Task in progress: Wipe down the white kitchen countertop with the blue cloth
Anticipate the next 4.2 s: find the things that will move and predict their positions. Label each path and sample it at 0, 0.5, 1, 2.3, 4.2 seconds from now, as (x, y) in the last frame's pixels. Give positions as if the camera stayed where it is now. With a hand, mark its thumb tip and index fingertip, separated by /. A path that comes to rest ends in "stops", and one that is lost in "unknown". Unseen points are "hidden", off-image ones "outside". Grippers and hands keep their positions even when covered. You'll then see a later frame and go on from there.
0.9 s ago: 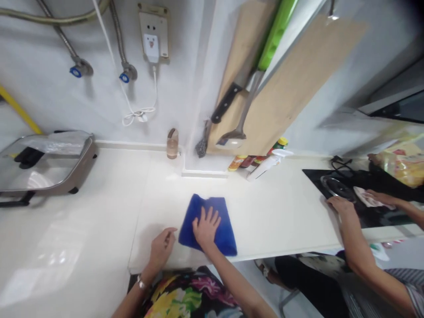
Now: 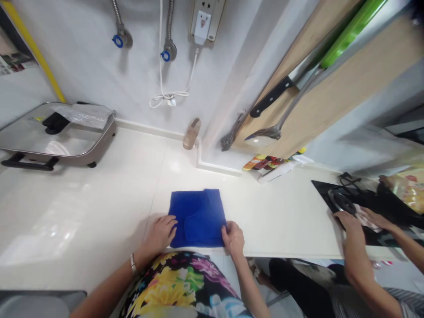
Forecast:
blue cloth: (197, 219) (197, 217) (199, 218) (195, 207) (154, 144)
left hand: (175, 227)/(179, 222) (203, 213)/(205, 208) (178, 196)/(180, 192) (178, 206)/(183, 205) (165, 149)/(166, 143)
right hand: (225, 226)/(226, 225) (227, 223)/(226, 226) (228, 224)/(227, 226) (225, 213)/(224, 218) unknown

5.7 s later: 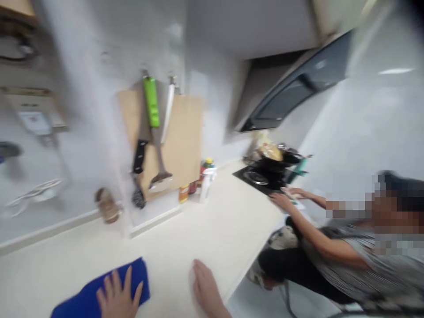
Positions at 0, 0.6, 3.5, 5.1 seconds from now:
blue cloth: hidden (89, 262) outside outside

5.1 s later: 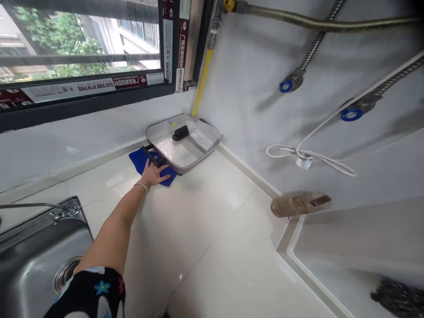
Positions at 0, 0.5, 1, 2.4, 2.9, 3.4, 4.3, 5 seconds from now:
blue cloth: (152, 166) (151, 165) (170, 191) (268, 315) (316, 308) (318, 293) (237, 309) outside
left hand: (169, 176)/(168, 166) (171, 173)/(169, 164) (190, 204)/(188, 188) outside outside outside outside outside

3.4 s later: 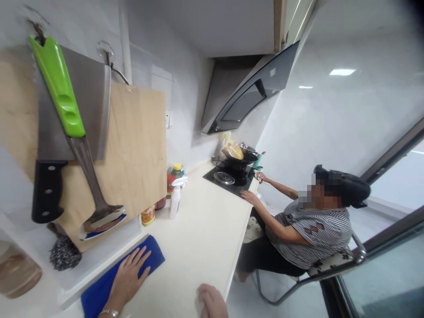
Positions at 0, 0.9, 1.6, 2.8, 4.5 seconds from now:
blue cloth: (124, 278) outside outside (102, 317) outside
left hand: (147, 268)/(150, 253) outside outside (133, 298)/(132, 277) outside/(46, 306)
right hand: (210, 317)/(199, 304) outside/(201, 310) (207, 293)/(202, 288) (207, 292)/(204, 288) unknown

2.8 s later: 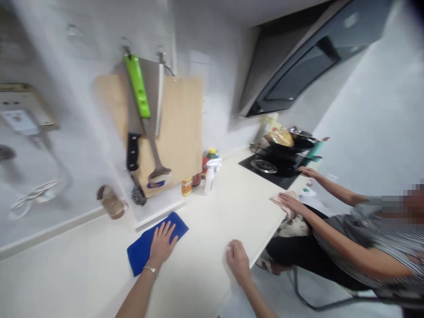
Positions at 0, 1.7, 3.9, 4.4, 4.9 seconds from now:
blue cloth: (157, 241) (103, 244) outside outside outside
left hand: (175, 238)/(175, 225) (126, 237)/(128, 226) (21, 275)/(6, 279) (10, 311)/outside outside

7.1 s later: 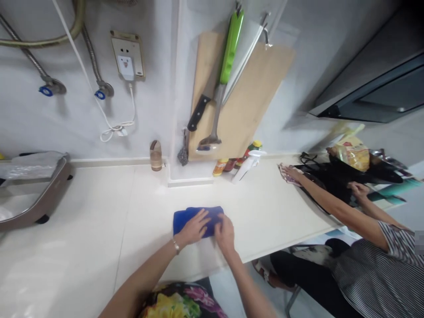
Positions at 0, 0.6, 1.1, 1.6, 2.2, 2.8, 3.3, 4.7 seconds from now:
blue cloth: (198, 222) (205, 230) (242, 237) (216, 220) (189, 203) (197, 238) (217, 249) (231, 208)
left hand: (206, 228)/(210, 221) (156, 228)/(159, 223) (156, 227)/(159, 223) (155, 229)/(159, 224) (154, 229)/(160, 224) (152, 230)/(158, 227) stops
right hand: (219, 224)/(218, 217) (196, 232)/(202, 218) (235, 238)/(240, 226) unknown

